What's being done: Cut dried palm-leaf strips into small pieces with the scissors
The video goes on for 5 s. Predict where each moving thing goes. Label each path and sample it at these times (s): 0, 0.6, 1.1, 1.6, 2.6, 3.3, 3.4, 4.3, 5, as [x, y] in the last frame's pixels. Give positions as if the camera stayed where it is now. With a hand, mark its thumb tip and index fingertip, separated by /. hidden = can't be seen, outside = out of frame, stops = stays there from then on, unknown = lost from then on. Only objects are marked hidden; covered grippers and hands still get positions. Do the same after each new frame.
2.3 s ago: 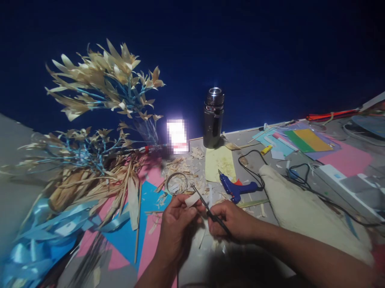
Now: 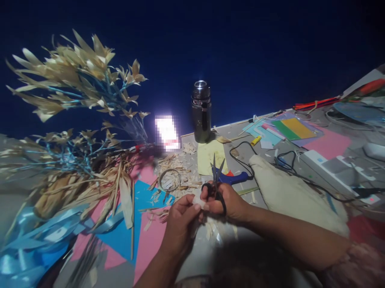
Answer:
black-handled scissors: [215, 183] [215, 180] [215, 179] [210, 184] [213, 177] [196, 207] stops
small pale palm-leaf piece: [199, 202] [202, 206] [203, 202] [204, 207] [205, 206] [182, 192] stops
left hand: [202, 205]/[198, 210] [200, 204]/[197, 208] [201, 205]/[198, 207] [206, 207]/[202, 214] [205, 206]/[200, 211] [185, 193]/[182, 199] stops
right hand: [201, 212]/[205, 199] [204, 208]/[207, 197] [205, 204]/[206, 194] [204, 215]/[204, 203] [203, 204]/[205, 196] [192, 227]/[201, 231] [192, 226]/[201, 230] [193, 226]/[206, 229] [194, 221]/[205, 230]

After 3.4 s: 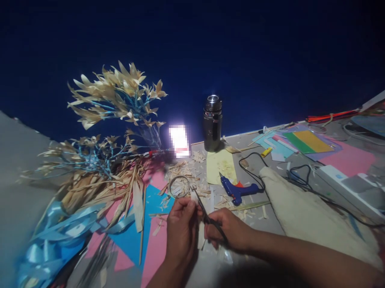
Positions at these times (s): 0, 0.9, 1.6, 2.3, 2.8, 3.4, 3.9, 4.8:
black-handled scissors: [206, 216] [206, 216] [206, 214] [224, 190] [212, 221] [211, 222] [211, 224] [215, 208]
small pale palm-leaf piece: [194, 198] [194, 199] [193, 197] [208, 212] [192, 206] [191, 207] [191, 209] [194, 207]
left hand: [196, 201]/[193, 206] [196, 201]/[192, 207] [195, 201]/[192, 205] [206, 211]/[202, 215] [190, 205]/[187, 207] [190, 207]/[186, 210] stops
right hand: [201, 235]/[210, 241] [203, 235]/[215, 240] [204, 229]/[214, 241] [211, 217]/[214, 209] [212, 241]/[219, 246] [216, 247]/[220, 251] [214, 249]/[222, 251] [211, 233]/[216, 230]

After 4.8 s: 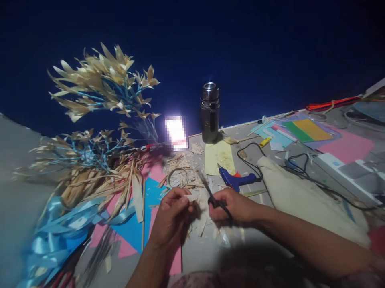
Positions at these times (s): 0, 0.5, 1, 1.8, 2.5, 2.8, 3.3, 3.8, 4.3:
black-handled scissors: [212, 198] [222, 180] [217, 187] [218, 183] [208, 209] [209, 209] [209, 211] [217, 185] [220, 182]
small pale palm-leaf piece: [191, 198] [208, 204] [212, 214] [206, 204] [195, 200] [194, 200] [193, 202] [202, 200] [206, 200]
left hand: [189, 199]/[185, 200] [208, 204]/[204, 209] [212, 210]/[207, 213] [209, 206]/[205, 206] [194, 196]/[193, 201] [194, 196]/[192, 201] [191, 198]/[191, 201] [201, 198]/[197, 201] [208, 202]/[203, 203]
right hand: [209, 221]/[214, 218] [210, 210]/[213, 198] [215, 216]/[214, 206] [206, 212]/[211, 201] [212, 230]/[219, 230] [211, 229]/[221, 231] [211, 233]/[221, 231] [206, 213]/[207, 199] [207, 208]/[210, 196]

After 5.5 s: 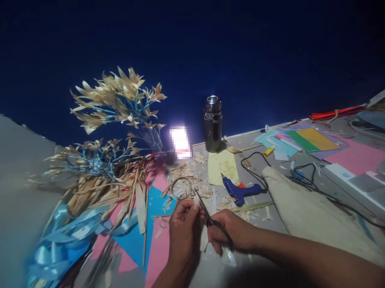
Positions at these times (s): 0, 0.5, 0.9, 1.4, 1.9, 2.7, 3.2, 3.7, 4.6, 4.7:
black-handled scissors: [209, 218] [209, 217] [215, 212] [217, 227] [217, 227] [215, 223] [216, 207] [224, 195] [225, 190] [224, 188]
small pale palm-leaf piece: [196, 202] [197, 201] [197, 207] [197, 217] [197, 218] [194, 212] [196, 210] [211, 219] [196, 195] [193, 169]
left hand: [199, 204]/[195, 209] [200, 204]/[196, 211] [198, 209]/[194, 209] [197, 218]/[195, 217] [198, 218]/[195, 218] [197, 212]/[193, 212] [197, 210]/[195, 214] [209, 215]/[211, 221] [202, 194]/[197, 201] [198, 168]/[193, 175]
right hand: [205, 237]/[213, 244] [206, 236]/[220, 247] [215, 233]/[220, 240] [224, 252]/[233, 251] [222, 254]/[231, 249] [220, 248]/[229, 247] [213, 228]/[221, 230] [214, 228]/[216, 216] [214, 221]/[218, 211] [214, 216]/[219, 208]

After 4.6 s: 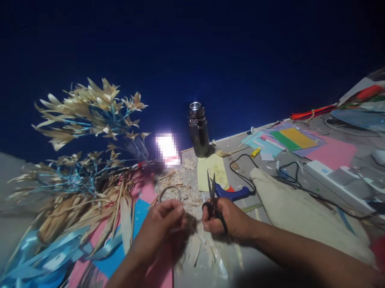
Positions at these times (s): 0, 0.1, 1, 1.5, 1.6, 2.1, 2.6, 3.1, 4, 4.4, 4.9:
black-handled scissors: [212, 198] [212, 196] [215, 193] [213, 191] [213, 192] [214, 193] [214, 191] [209, 211] [208, 213] [212, 205] [210, 205]
small pale palm-leaf piece: [182, 207] [180, 178] hidden hidden hidden hidden hidden hidden hidden hidden hidden
long pale palm-leaf strip: hidden hidden hidden hidden hidden [165, 250] [197, 247] [202, 250] [204, 243] [202, 236] [201, 234]
left hand: [188, 205]/[184, 213] [184, 177]/[180, 185] [170, 198]/[170, 203] [193, 264]/[193, 262] [192, 250]/[196, 252] [175, 228]/[180, 219] [191, 250]/[191, 255] [191, 248]/[187, 261] [207, 258]/[197, 261] [196, 249]/[196, 247] [195, 239]/[194, 244]
right hand: [201, 233]/[206, 222] [202, 228]/[207, 218] [204, 213]/[212, 216] [204, 212]/[209, 213] [204, 214]/[209, 214] [204, 215]/[209, 213] [204, 209]/[210, 209] [209, 250]/[206, 235] [207, 253]/[206, 239] [205, 242]/[207, 230] [202, 240]/[207, 226]

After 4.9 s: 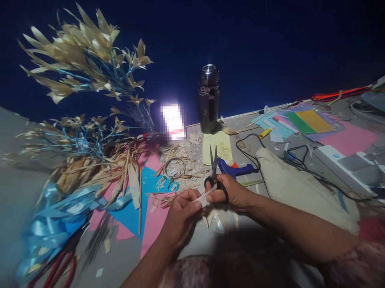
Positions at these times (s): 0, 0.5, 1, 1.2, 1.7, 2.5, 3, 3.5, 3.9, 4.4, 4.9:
black-handled scissors: [214, 175] [219, 169] [220, 170] [221, 171] [219, 170] [217, 170] [223, 161] [220, 167] [202, 193] stops
long pale palm-leaf strip: [204, 198] [203, 195] [202, 196] [202, 200] [204, 192] [202, 198] [204, 192] [203, 192] [186, 179] [186, 187] [186, 188]
left hand: [199, 201]/[197, 205] [187, 198]/[193, 200] [187, 211]/[186, 212] [195, 207]/[197, 205] [198, 203]/[191, 208] [197, 197]/[200, 197] [199, 200]/[192, 206] [199, 198]/[194, 202] [184, 186]/[181, 189] [189, 186]/[183, 192] [188, 186]/[183, 193]
right hand: [206, 203]/[210, 193] [206, 193]/[212, 187] [206, 195]/[212, 188] [206, 197]/[211, 187] [206, 195]/[212, 186] [205, 194]/[210, 187] [214, 185]/[212, 180] [209, 191]/[210, 185] [203, 217]/[203, 208] [202, 216]/[211, 211] [201, 217]/[212, 211]

